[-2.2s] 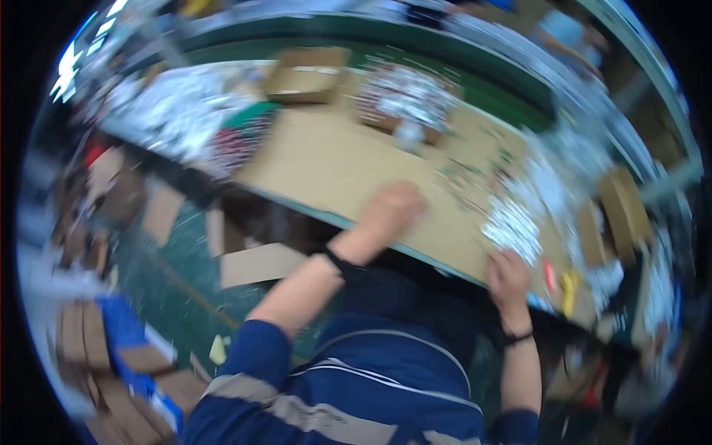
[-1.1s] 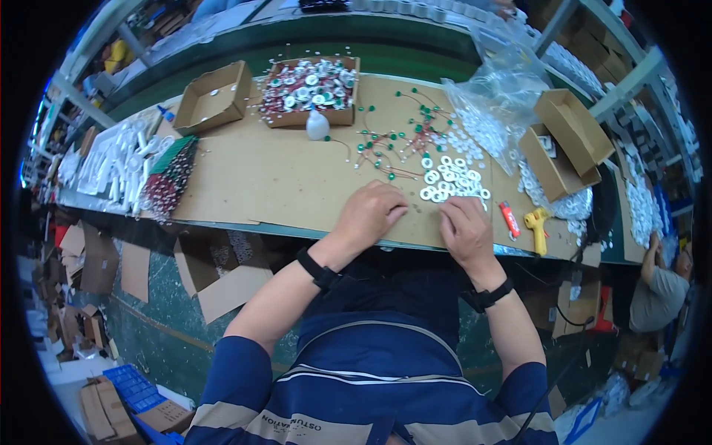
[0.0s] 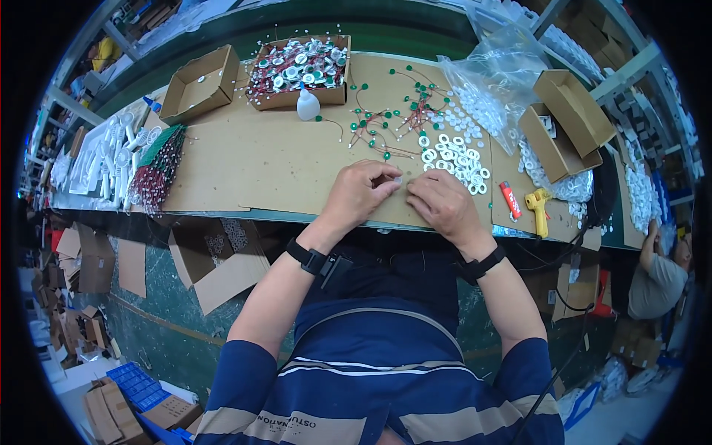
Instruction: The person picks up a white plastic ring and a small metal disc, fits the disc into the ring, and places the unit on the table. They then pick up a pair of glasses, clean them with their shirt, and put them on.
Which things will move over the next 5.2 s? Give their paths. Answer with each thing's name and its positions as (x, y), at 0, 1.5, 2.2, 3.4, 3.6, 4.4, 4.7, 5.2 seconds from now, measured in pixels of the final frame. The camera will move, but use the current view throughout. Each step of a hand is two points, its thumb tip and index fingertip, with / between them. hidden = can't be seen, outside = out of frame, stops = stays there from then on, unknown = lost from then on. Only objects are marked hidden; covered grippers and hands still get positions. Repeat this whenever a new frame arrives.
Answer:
small silvery disc: hidden (417, 187) (416, 186) (400, 188) (412, 182) (397, 185) stops
left hand: (396, 184)/(395, 173) (399, 183)/(402, 174) (398, 198)/(404, 179) (393, 197)/(404, 164) (399, 193)/(411, 162) (368, 186)/(372, 162) (343, 173)/(345, 156) (340, 187)/(339, 177)
right hand: (417, 195)/(415, 187) (421, 196)/(422, 191) (422, 193)/(421, 182) (406, 192)/(399, 180) (415, 190)/(410, 177) (553, 152)/(556, 141) (669, 132)/(668, 125) unknown

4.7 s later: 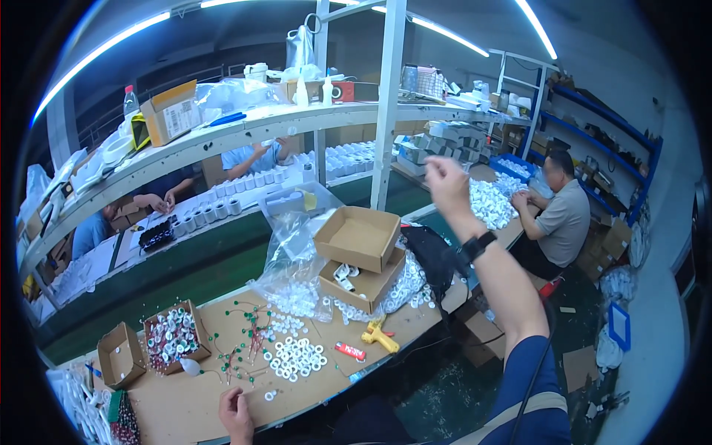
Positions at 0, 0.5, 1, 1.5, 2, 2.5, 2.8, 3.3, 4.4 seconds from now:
metal-framed glasses: hidden (424, 97) (422, 97) (446, 89) (382, 221) (310, 390) (318, 388) (309, 408) (277, 422)
left hand: (242, 398)/(237, 386) (242, 410)/(239, 404) (241, 417)/(234, 410) (240, 416)/(226, 406) (233, 370)/(226, 356) (291, 382)/(303, 378) (306, 396)/(309, 386) (297, 395)/(299, 380) (231, 444)/(220, 415)
right hand: (430, 166)/(428, 160) (437, 105)/(439, 98) (422, 98)/(424, 91) (445, 89)/(456, 78) (395, 230)/(388, 182) (343, 399)/(308, 358) (342, 390)/(319, 375) (328, 401)/(320, 393) (363, 378)/(355, 366)

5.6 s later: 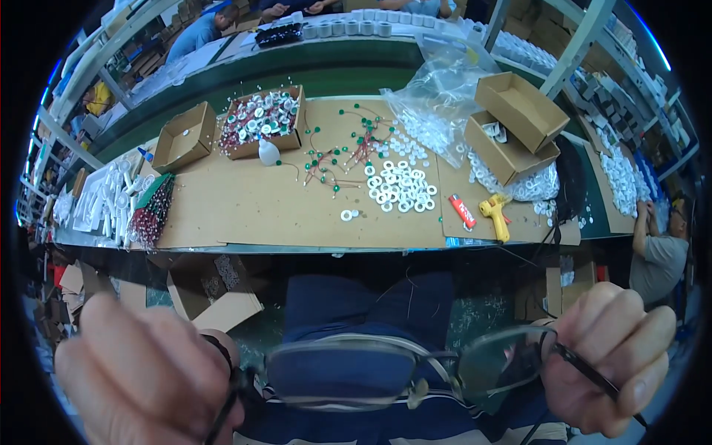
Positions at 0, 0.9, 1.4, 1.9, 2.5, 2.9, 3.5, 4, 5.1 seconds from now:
left hand: outside outside (137, 439)/outside (260, 234)/(266, 226) (350, 226)/(351, 210) stops
right hand: outside/(570, 411) outside/(602, 443) unknown

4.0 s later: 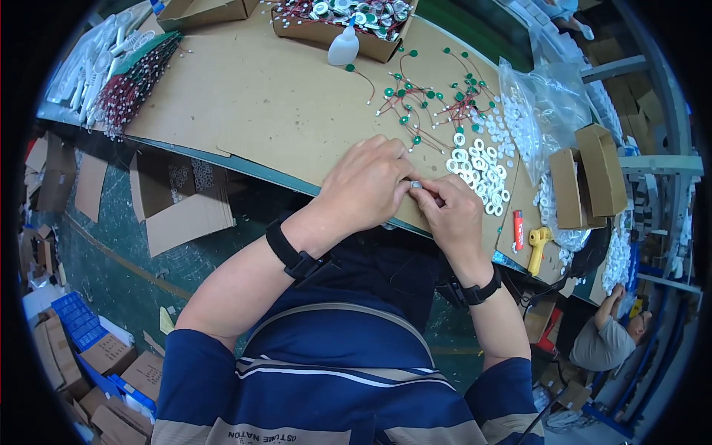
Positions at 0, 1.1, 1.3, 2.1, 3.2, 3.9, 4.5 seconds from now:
white plastic ring: (415, 185) (415, 185) (415, 185) (416, 186) (320, 107) stops
small silvery disc: (416, 185) hidden hidden (416, 186) (320, 107) stops
white plastic ring: hidden hidden hidden hidden (450, 165) (406, 193) (408, 187)
left hand: (406, 186)/(411, 177) (409, 185)/(415, 177) (407, 185)/(416, 177) (408, 188)/(412, 175) (431, 182)/(452, 157) (403, 198)/(407, 187) (403, 195)/(423, 173)
right hand: (417, 191)/(423, 180) (419, 190)/(423, 187) (419, 191)/(423, 185) (427, 191)/(430, 186) (506, 156)/(507, 146) (431, 213)/(434, 196) (437, 210)/(439, 194)

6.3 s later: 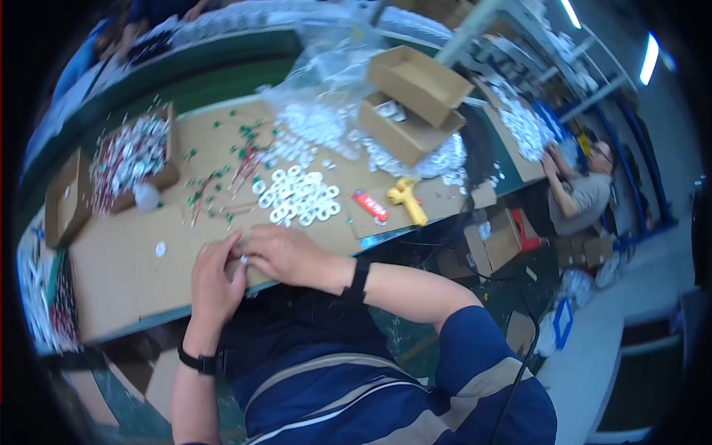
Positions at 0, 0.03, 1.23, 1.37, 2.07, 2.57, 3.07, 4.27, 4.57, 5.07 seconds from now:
white plastic ring: (243, 260) (246, 257) hidden hidden hidden hidden hidden hidden (170, 245) (170, 245)
small silvery disc: (245, 259) (249, 258) hidden hidden hidden hidden hidden hidden (170, 245) (170, 245)
right hand: (251, 261)/(243, 252) (252, 259)/(245, 250) (260, 245)/(256, 242) (261, 245)/(257, 243) (262, 243)/(258, 241) (281, 242)/(274, 236) (275, 243)/(269, 238) (329, 161)/(322, 152) (328, 160)/(326, 156) (307, 185)/(304, 181)

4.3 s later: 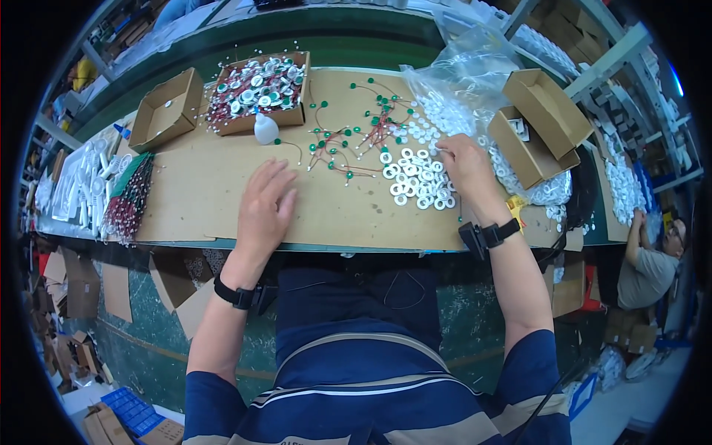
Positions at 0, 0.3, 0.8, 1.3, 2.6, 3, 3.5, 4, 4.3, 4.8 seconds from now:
white plastic ring: (400, 199) (400, 199) (400, 199) (389, 200) hidden hidden hidden (361, 212) stops
small silvery disc: hidden (435, 150) hidden hidden hidden hidden hidden (384, 211) (386, 211) (369, 211)
left hand: (293, 194)/(294, 175) (370, 211)/(379, 189) (377, 206)/(392, 190) (368, 194)/(377, 188) (345, 207)/(355, 201) (345, 208)/(354, 202) (341, 210)/(349, 203) (347, 212)/(355, 190) (356, 220)/(368, 191) (358, 221)/(372, 189)
right hand: (444, 153)/(440, 143) (443, 152)/(441, 148) (423, 169)/(421, 165) (379, 223)/(381, 221) (374, 221)/(377, 221) (374, 221)/(375, 217) (369, 223)/(366, 217) (390, 220)/(387, 207) (391, 218)/(389, 205) (371, 218)/(372, 204)

